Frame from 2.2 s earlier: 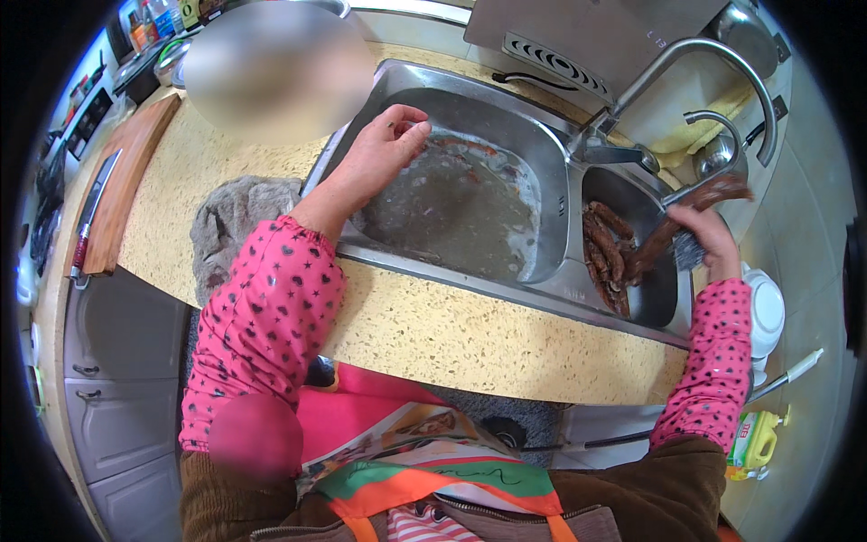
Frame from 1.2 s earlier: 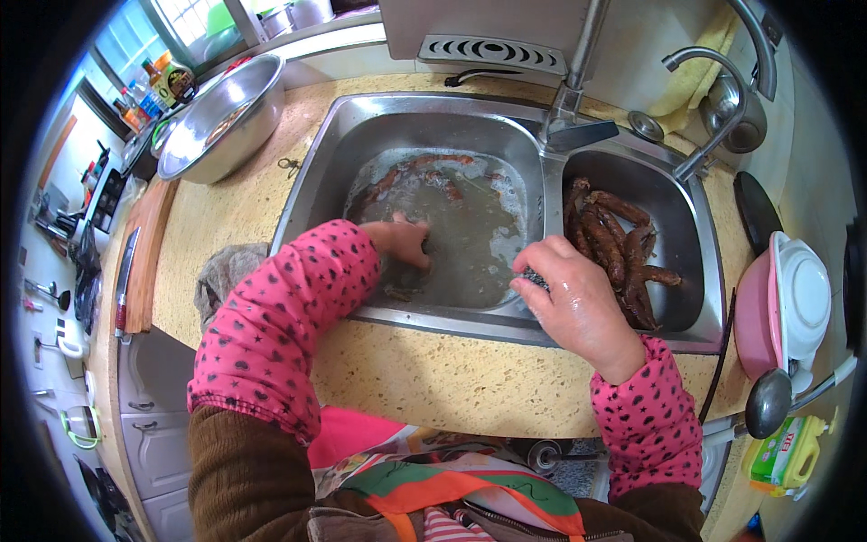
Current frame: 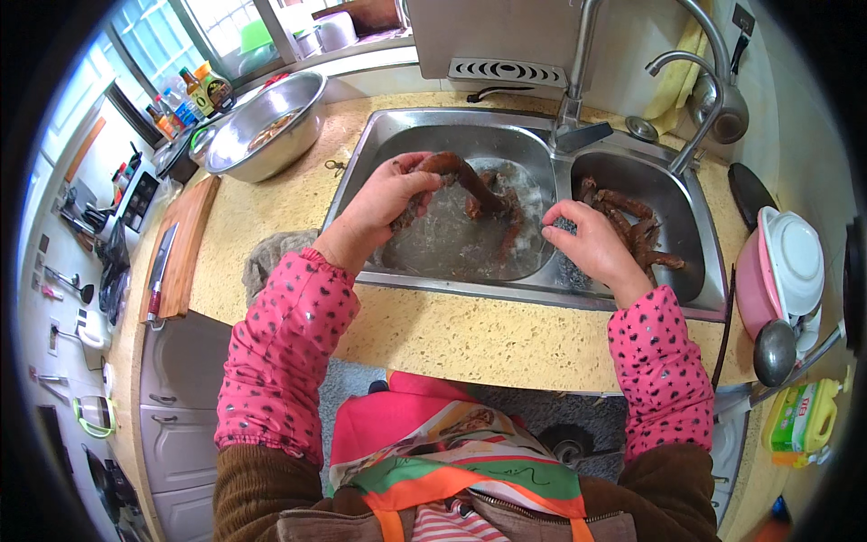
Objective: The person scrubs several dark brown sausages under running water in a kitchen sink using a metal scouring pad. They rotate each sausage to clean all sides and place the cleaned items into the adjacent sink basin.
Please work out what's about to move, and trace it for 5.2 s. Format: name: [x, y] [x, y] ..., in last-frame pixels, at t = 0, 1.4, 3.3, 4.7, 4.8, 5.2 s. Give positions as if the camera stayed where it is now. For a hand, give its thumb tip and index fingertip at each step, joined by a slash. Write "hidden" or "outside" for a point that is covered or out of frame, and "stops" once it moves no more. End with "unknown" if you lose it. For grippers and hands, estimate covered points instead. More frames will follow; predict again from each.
steel wool scouring pad: [572, 264] [472, 270] [488, 275] [470, 175] [455, 143] [436, 188]
dark brown sausage link with string: [461, 173] [443, 168] [440, 258] [432, 195] [428, 205] [425, 215]
left hand: [439, 176]/[445, 160] [408, 158]/[424, 163] [423, 250]/[424, 230] [423, 158]/[431, 167] [423, 158]/[432, 170] [411, 161]/[427, 166]
right hand: [549, 232]/[552, 223] [481, 261]/[468, 255] [470, 276]/[455, 259] [455, 130]/[466, 135] [452, 113]/[465, 97] [418, 159]/[414, 129]

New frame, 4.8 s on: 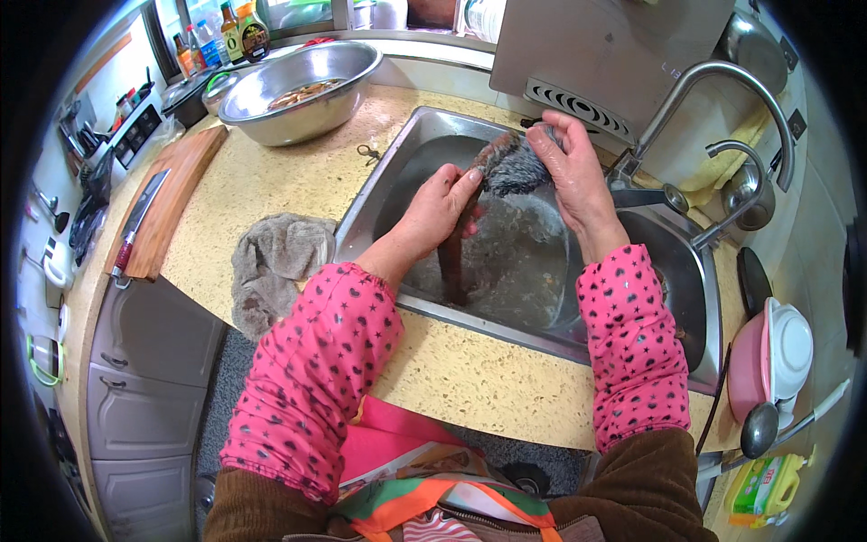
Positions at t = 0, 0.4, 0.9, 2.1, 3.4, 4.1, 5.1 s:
steel wool scouring pad: [516, 167] [487, 210] [525, 199] [496, 204] [485, 211] hidden [500, 176]
dark brown sausage link with string: [461, 224] [456, 233] [468, 225] [467, 234] [435, 271] [462, 181] [465, 214]
left hand: [476, 173]/[477, 188] [462, 172]/[477, 183] [475, 184]/[489, 198] [447, 147]/[498, 180] [473, 208]/[468, 191] [465, 199]/[456, 176] [462, 173]/[474, 194]
right hand: [527, 135]/[537, 122] [474, 173]/[483, 139] [522, 151]/[529, 151] [495, 159]/[502, 153] [481, 172]/[489, 158] [498, 282]/[484, 257] [495, 155]/[497, 141]

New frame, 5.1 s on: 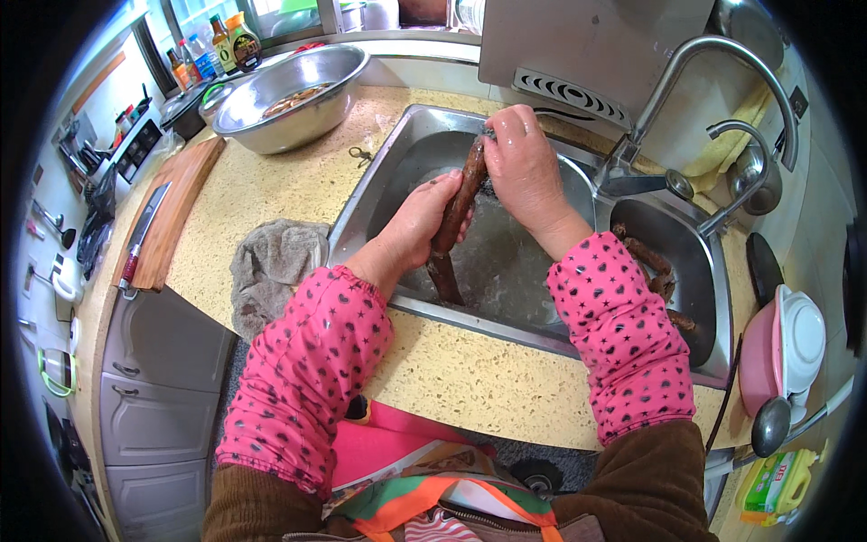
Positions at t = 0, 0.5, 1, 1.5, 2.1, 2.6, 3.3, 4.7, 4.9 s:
steel wool scouring pad: [489, 169] [479, 286] [469, 268] [497, 227] [512, 196] [474, 183] [492, 171] [501, 227] [509, 245]
dark brown sausage link with string: [457, 210] [405, 205] [437, 187] [479, 162] [450, 165] [452, 190] [458, 191] [453, 203] [456, 211]
left hand: [451, 169]/[465, 190] [379, 137]/[417, 135] [413, 140]/[447, 153] [473, 212]/[474, 209] [460, 200]/[454, 190] [460, 214]/[469, 195] [455, 169]/[472, 191] [443, 215]/[462, 202] [438, 206]/[460, 191]
right hand: [483, 149]/[483, 134] [453, 267]/[440, 244] [429, 232]/[422, 231] [471, 188]/[466, 194] [511, 180]/[516, 162] [477, 169]/[475, 152] [492, 160]/[493, 144] [489, 204]/[477, 190] [486, 234]/[462, 218]

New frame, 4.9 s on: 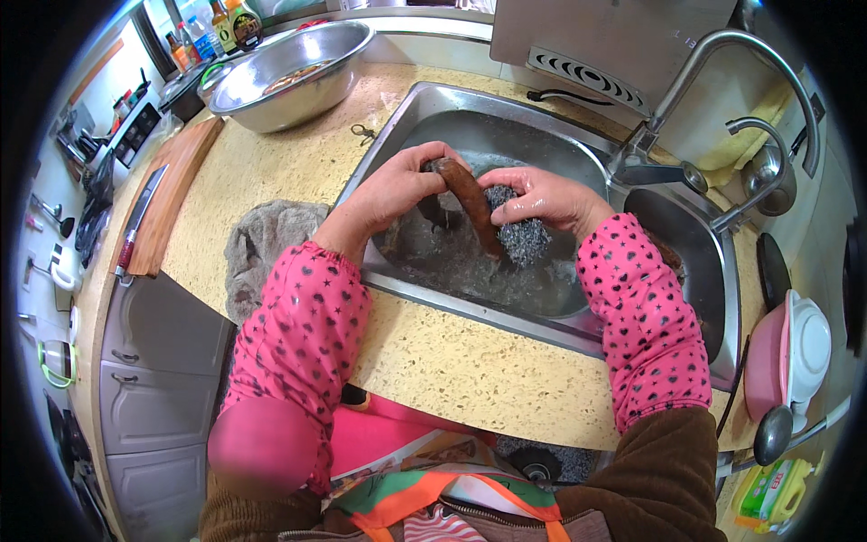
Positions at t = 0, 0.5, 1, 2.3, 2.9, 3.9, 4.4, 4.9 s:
steel wool scouring pad: [519, 232] [492, 188] [510, 267] hidden [451, 197] [537, 218] [513, 206] [487, 277]
dark brown sausage link with string: [463, 194] [467, 178] [439, 146] [442, 150] [431, 175] [456, 138] [464, 176] [438, 158]
left hand: [445, 189]/[468, 174] [457, 143]/[470, 163] [423, 131]/[447, 159] [435, 146]/[445, 161] [425, 159]/[446, 153] [453, 149]/[464, 157] [451, 154]/[450, 145] [440, 135]/[452, 165]
right hand: [495, 219]/[469, 201] [480, 150]/[474, 146] [502, 247]/[479, 234] [482, 224]/[477, 211] [462, 179]/[456, 162] [511, 206]/[487, 182] [484, 153]/[468, 158] [502, 279]/[479, 257]

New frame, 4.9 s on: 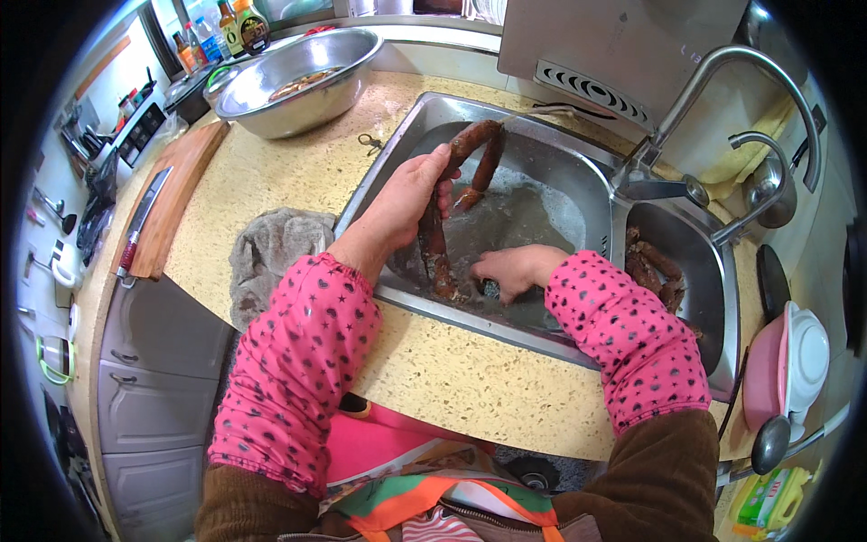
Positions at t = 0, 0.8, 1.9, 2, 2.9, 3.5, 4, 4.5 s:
steel wool scouring pad: [490, 287] [497, 173] [537, 313] [536, 315] [540, 298] [540, 298] [538, 309] [537, 311]
dark brown sausage link with string: [444, 169] [456, 195] [459, 200] [457, 191] [449, 207] [444, 204] [447, 203] [451, 204]
left hand: [446, 147]/[458, 176] [464, 161]/[469, 185] [446, 183]/[465, 197] [437, 183]/[457, 195] [434, 204]/[445, 215] [425, 202]/[436, 211] [429, 198]/[443, 210] [436, 203]/[448, 211]
right hand: [505, 290]/[483, 268] [512, 161]/[507, 142] [556, 334]/[546, 308] [554, 338]/[544, 312] [548, 332]/[547, 314] [548, 335]/[550, 320] stops

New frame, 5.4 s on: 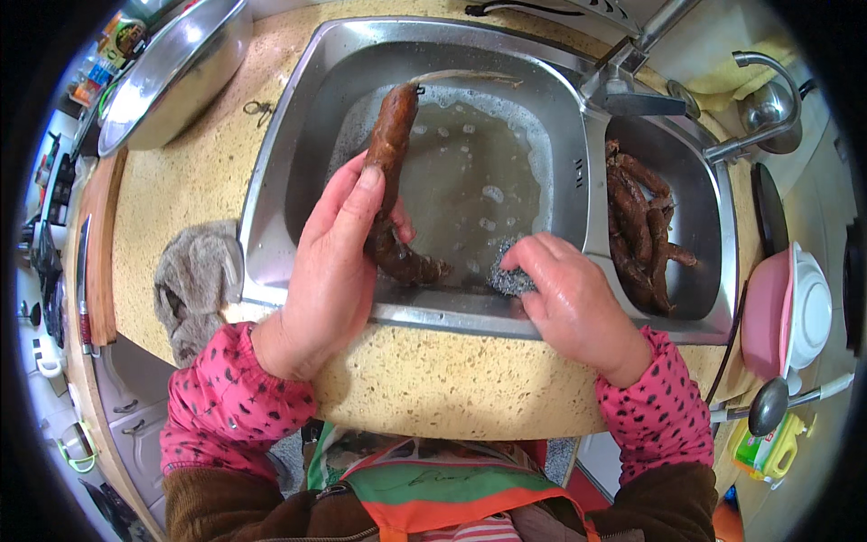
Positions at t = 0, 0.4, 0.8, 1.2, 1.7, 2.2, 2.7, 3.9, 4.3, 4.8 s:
steel wool scouring pad: [511, 271] [512, 272] [471, 291] [405, 261] [410, 269] [430, 271] [427, 179] [482, 106] [488, 135] [469, 147]
dark brown sausage link with string: [386, 163] [406, 174] [468, 210] [428, 180] [424, 180] [437, 186] [397, 186] [414, 165] [441, 163] [434, 148]
left hand: [371, 173]/[396, 154] [402, 187]/[420, 163] [459, 280]/[456, 201] [390, 259]/[389, 189] [411, 267]/[378, 192] [425, 263]/[409, 197] [412, 161]/[422, 149] [398, 125]/[429, 129] [417, 136]/[454, 135] [445, 180]/[434, 131]
right hand: [534, 293]/[521, 267] [535, 291]/[520, 267] [505, 326]/[498, 278] [579, 464]/[572, 469] [503, 418]/[505, 420] [494, 420]/[495, 419] [576, 444]/[568, 435] [496, 72]/[489, 47] [492, 102]/[485, 74] [477, 117]/[463, 87]

